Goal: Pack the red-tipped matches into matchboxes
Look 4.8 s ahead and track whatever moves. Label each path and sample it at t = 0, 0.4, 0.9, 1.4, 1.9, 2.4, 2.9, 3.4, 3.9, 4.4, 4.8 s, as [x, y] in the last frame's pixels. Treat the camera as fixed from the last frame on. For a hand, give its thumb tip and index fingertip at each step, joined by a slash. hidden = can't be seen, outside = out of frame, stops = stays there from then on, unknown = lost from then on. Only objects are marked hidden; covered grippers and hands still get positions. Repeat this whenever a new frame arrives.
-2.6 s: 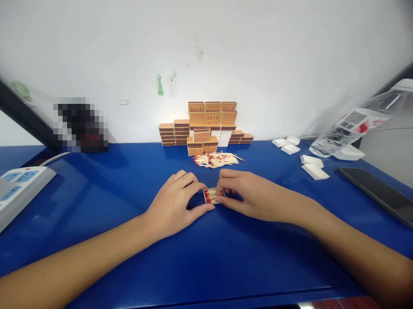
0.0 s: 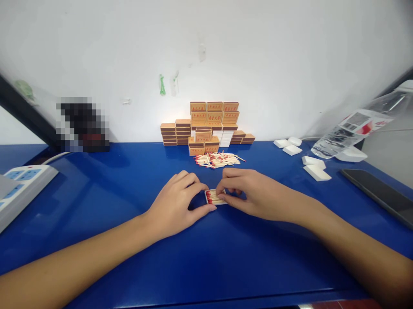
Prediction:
red-tipped match: hidden hidden hidden hidden hidden hidden hidden [235, 167] [221, 181] [218, 192] [218, 192]
right hand: [222, 195]/[218, 200] [223, 192]/[218, 196] [234, 163]/[235, 166] [237, 165]/[239, 168] [233, 166]/[234, 169] [239, 167]/[242, 171] [235, 168]/[238, 172] [239, 164]/[243, 169] [227, 178]/[233, 184] [223, 193]/[227, 198] [222, 191]/[228, 197]

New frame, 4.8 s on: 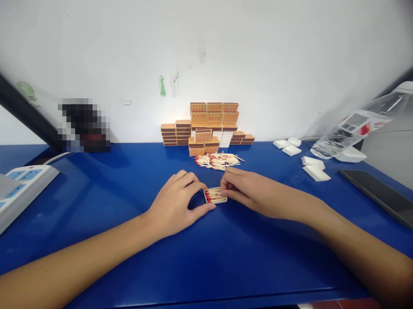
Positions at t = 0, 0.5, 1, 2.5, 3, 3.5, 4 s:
right hand: [222, 191]/[228, 197] [220, 191]/[226, 195] [217, 193]/[222, 197] [220, 192]/[221, 195] [220, 192]/[220, 195] [220, 189]/[220, 192] [218, 189]/[218, 191]

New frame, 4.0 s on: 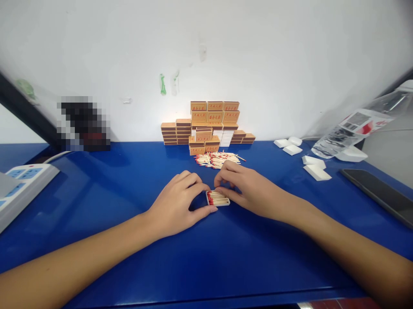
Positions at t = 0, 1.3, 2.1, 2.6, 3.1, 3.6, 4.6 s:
white matchbox tray filled with matches: [218, 198] [218, 198] [215, 193] [209, 185] [198, 171] [198, 165] [200, 163]
orange matchbox sleeve: [239, 132] [239, 132] [239, 132] [237, 131] [240, 131] [225, 155] [216, 160]
left hand: [216, 208]/[210, 194] [216, 208]/[211, 193] [213, 202]/[208, 190] [207, 193]/[203, 181] [195, 179]/[192, 167] [193, 172]/[193, 162] [197, 173]/[194, 157]
right hand: [219, 188]/[218, 190] [217, 190]/[218, 190] [238, 153]/[241, 157] [236, 134]/[242, 138] [240, 130]/[249, 137] [232, 159]/[239, 165] [221, 166]/[216, 151]

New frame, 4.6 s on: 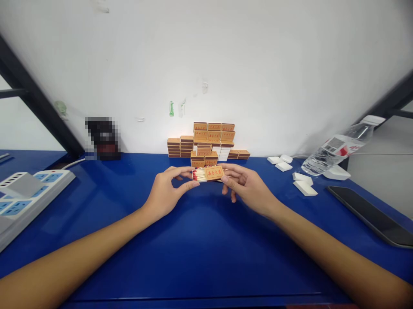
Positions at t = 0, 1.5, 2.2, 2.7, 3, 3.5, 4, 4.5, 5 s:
orange matchbox sleeve: [214, 173] [172, 136] stops
white matchbox tray: [284, 167] [284, 167] [284, 167] [284, 165] [241, 180] [206, 198] [204, 198] [205, 198] [207, 200]
small bunch of red-tipped matches: hidden hidden hidden hidden hidden hidden [218, 179] [218, 180] [209, 199]
left hand: [198, 183]/[196, 170] [169, 138]/[166, 136] [187, 171]/[183, 173] [187, 175]/[187, 175] [198, 190]/[197, 182] [205, 206]/[202, 195] [203, 205]/[200, 195] [203, 206]/[201, 196] [205, 208]/[203, 197]
right hand: [218, 179]/[215, 165] [224, 177]/[219, 167] [288, 156]/[292, 161] [276, 166]/[285, 158] [236, 181]/[242, 167] [218, 180]/[220, 177] [216, 180]/[221, 184] [218, 183]/[222, 185] [213, 197]/[216, 197]

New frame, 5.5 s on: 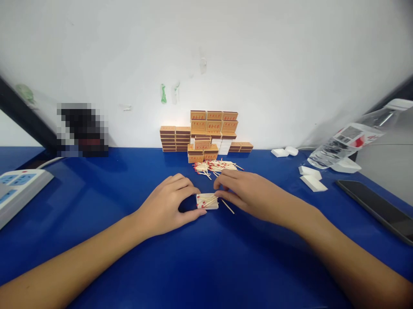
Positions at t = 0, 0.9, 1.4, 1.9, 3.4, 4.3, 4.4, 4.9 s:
right hand: [216, 195]/[218, 194] [215, 199]/[215, 203] [215, 199]/[218, 205] [213, 199]/[215, 205] [217, 194]/[218, 197] [223, 176]/[226, 181] [223, 177]/[227, 179] [221, 175]/[222, 180]

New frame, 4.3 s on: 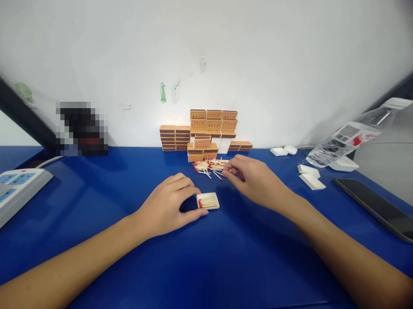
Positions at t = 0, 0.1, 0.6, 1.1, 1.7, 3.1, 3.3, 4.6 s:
red-tipped match: [217, 176] [217, 176] [218, 178] [219, 182] [207, 197] hidden hidden hidden
right hand: [223, 175]/[226, 180] [222, 176]/[227, 177] [221, 173]/[221, 179] [220, 181]/[222, 186] [206, 173]/[210, 175] [219, 175]/[221, 179] [223, 173]/[226, 173] [217, 185]/[218, 190]

